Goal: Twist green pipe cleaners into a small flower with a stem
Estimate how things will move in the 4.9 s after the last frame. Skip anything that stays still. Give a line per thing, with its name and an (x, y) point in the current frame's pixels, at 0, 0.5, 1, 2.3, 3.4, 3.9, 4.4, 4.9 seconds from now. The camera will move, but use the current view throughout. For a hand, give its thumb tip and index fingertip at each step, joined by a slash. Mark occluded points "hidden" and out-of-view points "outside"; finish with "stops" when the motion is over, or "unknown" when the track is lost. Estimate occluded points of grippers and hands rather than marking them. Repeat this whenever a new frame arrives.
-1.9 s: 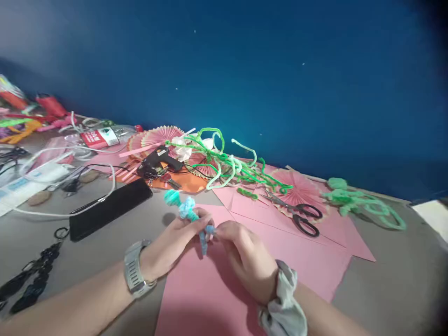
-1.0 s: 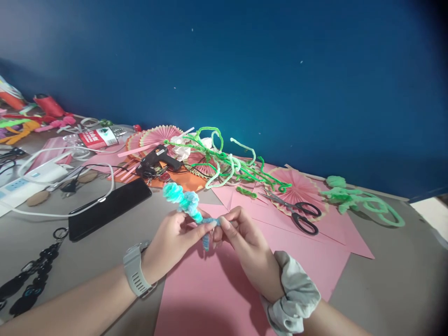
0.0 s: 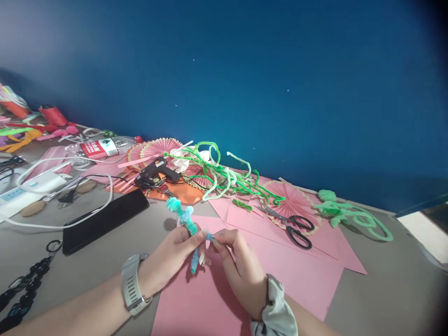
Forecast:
blue and teal pipe cleaner flower: (190, 226) (191, 222) (209, 260) (219, 233) (92, 191) (55, 152) (39, 134) (39, 134)
left hand: (206, 229)/(204, 263) (207, 227)/(206, 248) (213, 273)/(203, 293) (220, 243)/(228, 247) (67, 198)/(85, 193) unknown
right hand: (218, 245)/(213, 246) (217, 251)/(206, 250) (221, 237)/(204, 240) (219, 226)/(215, 227) unknown

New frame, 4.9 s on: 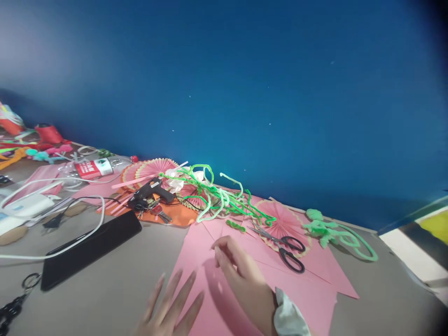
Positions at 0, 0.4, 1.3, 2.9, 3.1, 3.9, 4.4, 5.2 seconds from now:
light green pipe cleaner: (209, 216) (209, 216) (211, 245) (211, 231) (231, 250) (233, 253) (234, 230) (206, 269)
right hand: (218, 250)/(214, 255) (221, 250)/(218, 252) (225, 243)/(217, 251) (245, 232)/(248, 233) (255, 224)/(255, 225) (296, 205)/(292, 214) (293, 209)/(291, 204) (219, 227)/(212, 212)

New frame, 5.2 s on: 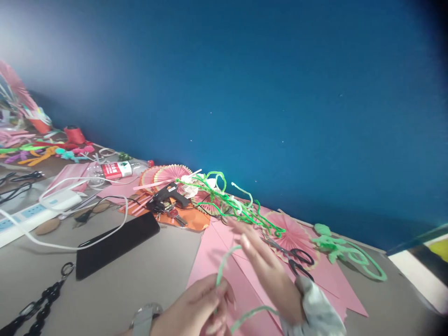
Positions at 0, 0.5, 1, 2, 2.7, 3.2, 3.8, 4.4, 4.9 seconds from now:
light green pipe cleaner: (223, 271) (192, 280) (195, 286) (208, 286) (216, 286) (224, 282) (219, 279) (219, 275) (220, 272)
light green pipe cleaner: (250, 195) (247, 196) (257, 183) (236, 256) (229, 269) (228, 274) (223, 272) stops
left hand: (225, 280)/(232, 302) (200, 241)/(203, 250) (197, 241)/(204, 250) (217, 271)/(212, 293) (221, 281)/(224, 282) (220, 279)/(224, 298) (219, 270)/(217, 299) (218, 271)/(221, 293) (218, 268)/(220, 287)
right hand: (238, 233)/(229, 218) (249, 199)/(250, 198) (252, 188)/(253, 187) (230, 251)/(217, 258) (225, 262)/(205, 257) (232, 259)/(207, 255) (230, 270)/(221, 247) (223, 274)/(215, 245) (220, 273)/(212, 245)

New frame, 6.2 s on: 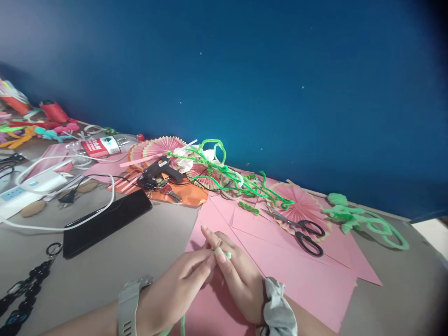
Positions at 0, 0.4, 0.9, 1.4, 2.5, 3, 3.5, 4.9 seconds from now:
light green pipe cleaner: (221, 256) (220, 251) (232, 248) (282, 236) (239, 243) (229, 286) (210, 304) (210, 299)
light green pipe cleaner: (225, 256) (223, 247) (236, 246) (285, 236) (242, 246) (231, 288) (214, 309) (211, 302)
left hand: (217, 253)/(219, 278) (218, 251)/(212, 279) (219, 254)/(208, 281) (228, 268)/(223, 304) (191, 220)/(185, 242) (220, 271)/(211, 290) (208, 253)/(198, 275) (201, 250)/(215, 241)
right hand: (219, 250)/(203, 224) (238, 227)/(219, 232) (292, 190)/(277, 207) unknown

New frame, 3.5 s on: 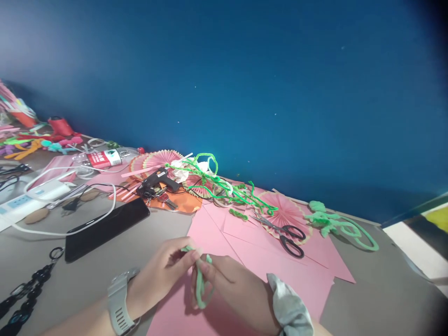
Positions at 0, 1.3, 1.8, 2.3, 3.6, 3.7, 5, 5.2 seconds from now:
light green pipe cleaner: (200, 291) (200, 290) (200, 287) (188, 276) (208, 285) (208, 283) (218, 258) (222, 264)
light green pipe cleaner: (203, 295) (202, 292) (201, 289) (203, 285) (213, 288) (213, 287) (220, 260) (223, 265)
left hand: (200, 249)/(190, 269) (194, 248)/(206, 241) (196, 245)/(207, 251) (200, 248)/(202, 273) (204, 254)/(202, 281) (203, 256)/(204, 280) (211, 252)/(214, 268) (219, 265)/(227, 293)

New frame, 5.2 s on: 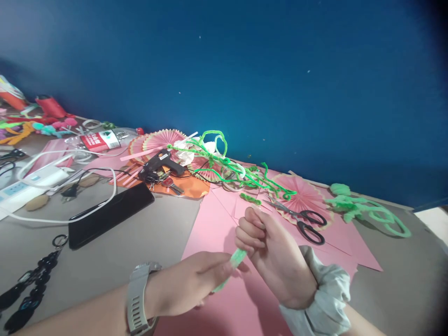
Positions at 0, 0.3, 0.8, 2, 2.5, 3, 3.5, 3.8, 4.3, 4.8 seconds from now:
light green pipe cleaner: (237, 259) (235, 266) (231, 263) (254, 255) (242, 249) (242, 245) (241, 221) (232, 219) (234, 220) (231, 223)
light green pipe cleaner: (239, 259) (237, 268) (232, 266) (257, 258) (244, 251) (244, 246) (242, 223) (234, 222) stops
left hand: (235, 260)/(243, 287) (232, 258)/(236, 300) (219, 250)/(220, 280) (227, 264)/(238, 250) (223, 256)/(214, 282) (225, 252)/(217, 272) (212, 232)/(207, 258) (203, 222)/(200, 245) (204, 223)/(202, 249) (205, 222)/(194, 244)
right hand: (251, 207)/(263, 230) (254, 209)/(264, 239) (257, 215)/(265, 249) (278, 195)/(291, 228) (276, 197)/(278, 228) (273, 200)/(285, 226) (273, 198)/(261, 209) (269, 204)/(253, 210) (266, 202)/(254, 210) (265, 204)/(265, 190)

